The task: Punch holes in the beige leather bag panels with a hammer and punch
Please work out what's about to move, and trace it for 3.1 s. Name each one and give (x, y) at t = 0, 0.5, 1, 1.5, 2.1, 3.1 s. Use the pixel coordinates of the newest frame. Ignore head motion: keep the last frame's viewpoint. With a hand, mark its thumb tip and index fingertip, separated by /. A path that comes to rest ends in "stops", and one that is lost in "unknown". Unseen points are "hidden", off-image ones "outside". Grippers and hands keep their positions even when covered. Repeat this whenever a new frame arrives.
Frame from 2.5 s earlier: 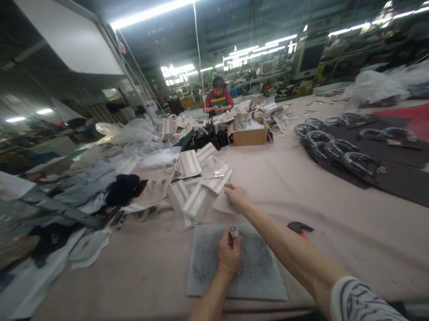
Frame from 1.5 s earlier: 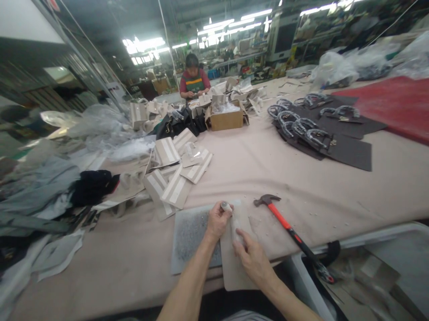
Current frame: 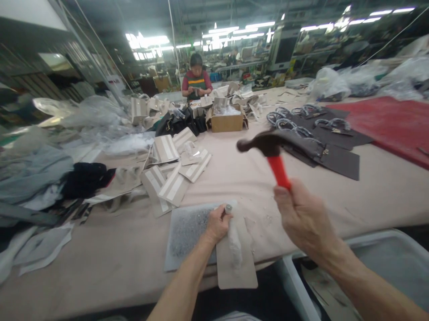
claw hammer with red and black handle: (284, 185) (268, 221) (277, 225) stops
metal hole punch: (228, 210) (228, 212) (224, 209) (212, 200) (222, 209) (228, 212)
left hand: (230, 216)/(232, 215) (230, 217)/(232, 215) (232, 214)/(229, 208) (220, 202)/(216, 199) (230, 211)/(227, 209) (232, 216)/(233, 213)
right hand: (272, 196)/(276, 205) (264, 221)/(267, 227) (236, 251)/(228, 249) (236, 226)/(240, 220) (232, 235)/(230, 227) (253, 225)/(255, 218)

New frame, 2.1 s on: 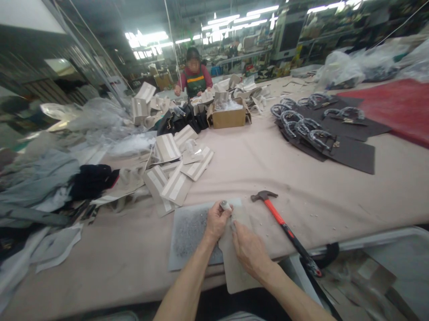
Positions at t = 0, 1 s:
right hand: (235, 234)/(233, 225) (257, 224)/(259, 216)

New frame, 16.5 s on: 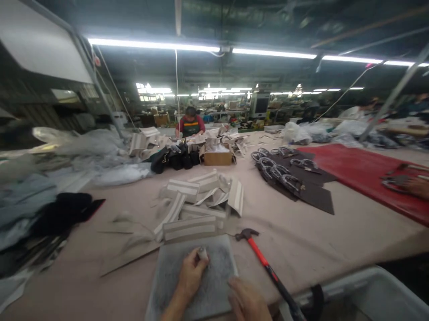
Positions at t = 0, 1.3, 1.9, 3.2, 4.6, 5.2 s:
claw hammer with red and black handle: (265, 264) (265, 264) (265, 264) (266, 266) (268, 272) (270, 269)
metal hole punch: (202, 254) (204, 253) (199, 251) (220, 253) (222, 260) (204, 241)
beige leather panel with handle: (235, 196) (254, 201) (229, 312) (230, 312) (230, 312) (220, 300)
left hand: (209, 255)/(208, 255) (208, 256)/(208, 252) (205, 252)/(202, 248) (224, 260)/(225, 256) (225, 267)/(226, 263) (211, 241)/(208, 240)
right hand: (232, 285)/(226, 274) (252, 196)/(254, 201) (238, 313)/outside (265, 272)/(265, 270) (265, 271)/(269, 285) (231, 309)/(221, 292)

